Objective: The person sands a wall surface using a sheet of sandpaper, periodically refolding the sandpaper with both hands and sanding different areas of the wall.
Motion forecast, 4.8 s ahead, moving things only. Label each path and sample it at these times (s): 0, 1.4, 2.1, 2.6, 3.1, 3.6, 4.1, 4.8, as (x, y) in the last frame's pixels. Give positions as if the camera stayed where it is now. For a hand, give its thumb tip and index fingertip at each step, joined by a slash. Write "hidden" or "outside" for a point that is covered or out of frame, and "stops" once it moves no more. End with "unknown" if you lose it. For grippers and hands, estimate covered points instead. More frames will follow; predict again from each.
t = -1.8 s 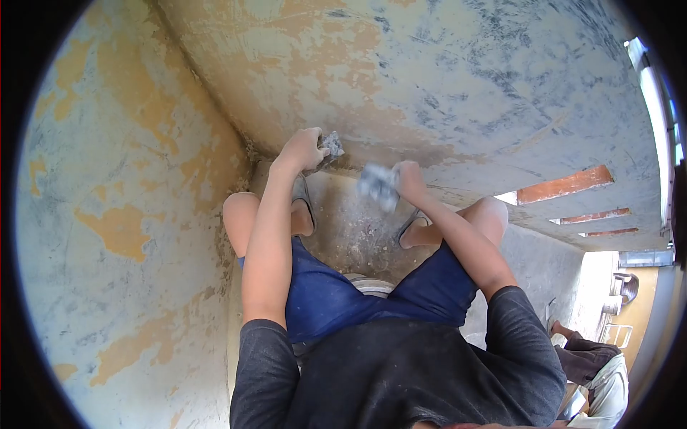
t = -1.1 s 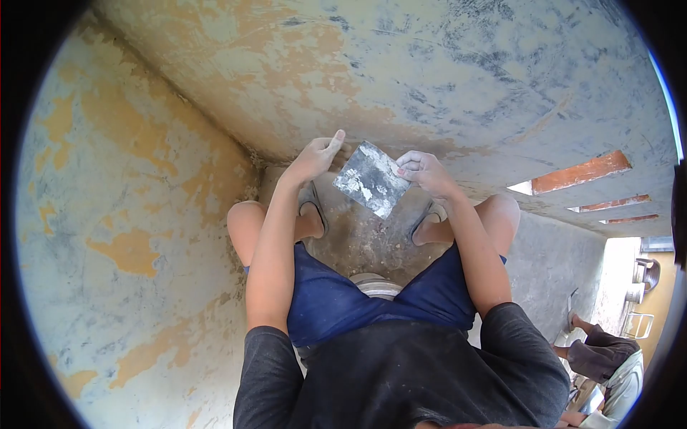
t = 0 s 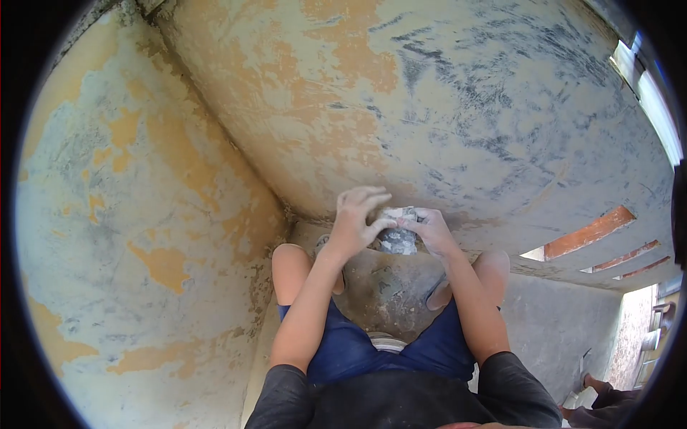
grey sandpaper sheet: (398, 232) (394, 218) (457, 63) (482, 9) (485, 15) (481, 1) (483, 31) (482, 26)
left hand: (387, 212)/(382, 192) (382, 196)/(380, 192) (438, 16)/(435, 16) outside outside outside outside outside
right hand: (400, 219)/(396, 214) (393, 215)/(404, 202) (433, 95)/(460, 93) (486, 16)/(497, 44) (491, 22)/(499, 52) (497, 6)/(510, 34) (494, 34)/(505, 60) (497, 22)/(498, 45)

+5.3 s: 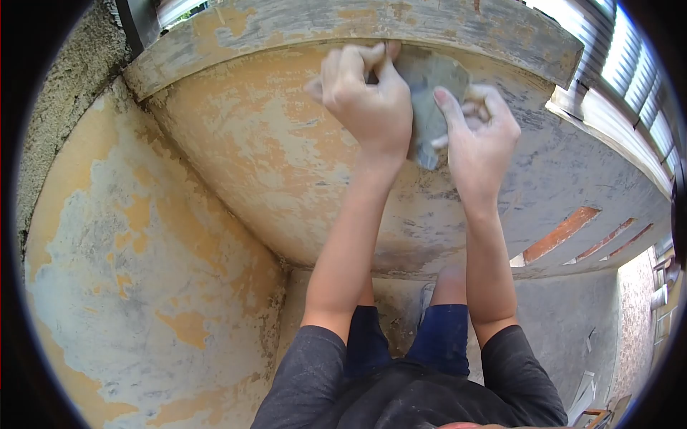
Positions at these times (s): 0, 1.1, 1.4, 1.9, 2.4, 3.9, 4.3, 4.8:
grey sandpaper sheet: (428, 100) (430, 99) (428, 107) (427, 102) (427, 124) (456, 114) (467, 113) (478, 100)
left hand: (386, 56)/(387, 65) (389, 47)/(392, 63) (386, 59)/(388, 74) (390, 57)/(392, 69) (392, 77)/(395, 91) (443, 143)/(426, 128) (446, 142)/(428, 132) outside
right hand: (441, 94)/(451, 103) (442, 89)/(455, 105) (439, 102)/(453, 119) (438, 101)/(453, 117) (435, 119)/(448, 136) (445, 147)/(459, 83) (452, 139)/(444, 92) (467, 117)/(449, 84)

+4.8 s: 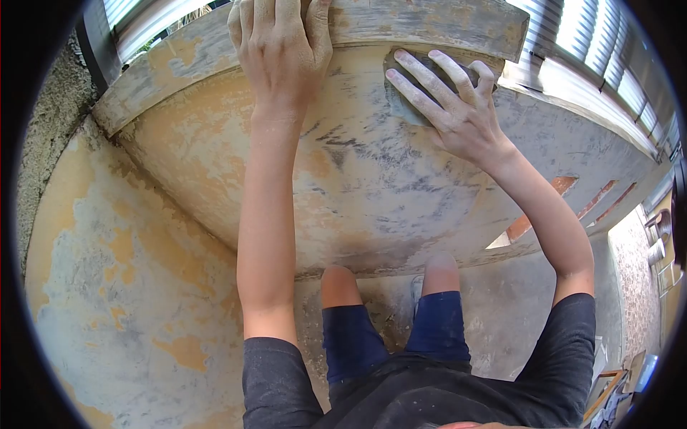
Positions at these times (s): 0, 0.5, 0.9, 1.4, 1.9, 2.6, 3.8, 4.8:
grey sandpaper sheet: (425, 88) (431, 75) (430, 72) (421, 69) (444, 70) (380, 72) (337, 71) (367, 64)
left hand: outside outside outside (302, 81)/(281, 65) (314, 110)/(284, 80) unknown
right hand: (417, 107)/(393, 78) (430, 96)/(427, 89) (436, 95)/(431, 86) (428, 98)/(420, 82) (447, 93)/(435, 78) (394, 97)/(380, 85) (350, 93)/(335, 78) (388, 85)/(367, 67)

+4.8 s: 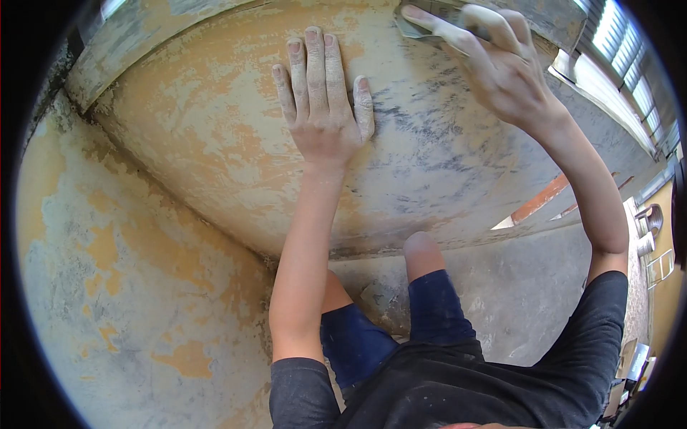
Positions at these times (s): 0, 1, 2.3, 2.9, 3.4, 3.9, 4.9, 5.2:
grey sandpaper sheet: (435, 23) (435, 24) (430, 21) (384, 14) (382, 14) (425, 44) (420, 188) (427, 149)
right hand: (457, 50)/(435, 26) (458, 49)/(440, 25) (434, 49)/(402, 22) (404, 43)/(372, 19) (393, 46)/(370, 32) (428, 70)/(411, 59) (433, 200)/(411, 176) (450, 163)/(412, 116)

